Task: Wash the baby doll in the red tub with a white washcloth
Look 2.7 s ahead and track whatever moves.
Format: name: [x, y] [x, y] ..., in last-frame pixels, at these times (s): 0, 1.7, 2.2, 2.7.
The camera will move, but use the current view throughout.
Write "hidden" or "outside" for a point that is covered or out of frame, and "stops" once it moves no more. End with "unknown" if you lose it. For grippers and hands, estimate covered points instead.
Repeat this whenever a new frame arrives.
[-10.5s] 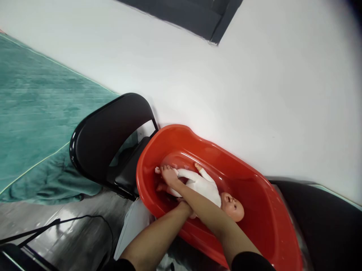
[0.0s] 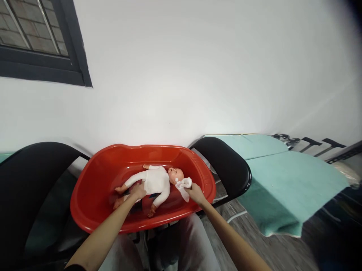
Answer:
white washcloth: [184, 187] hidden hidden [172, 166]

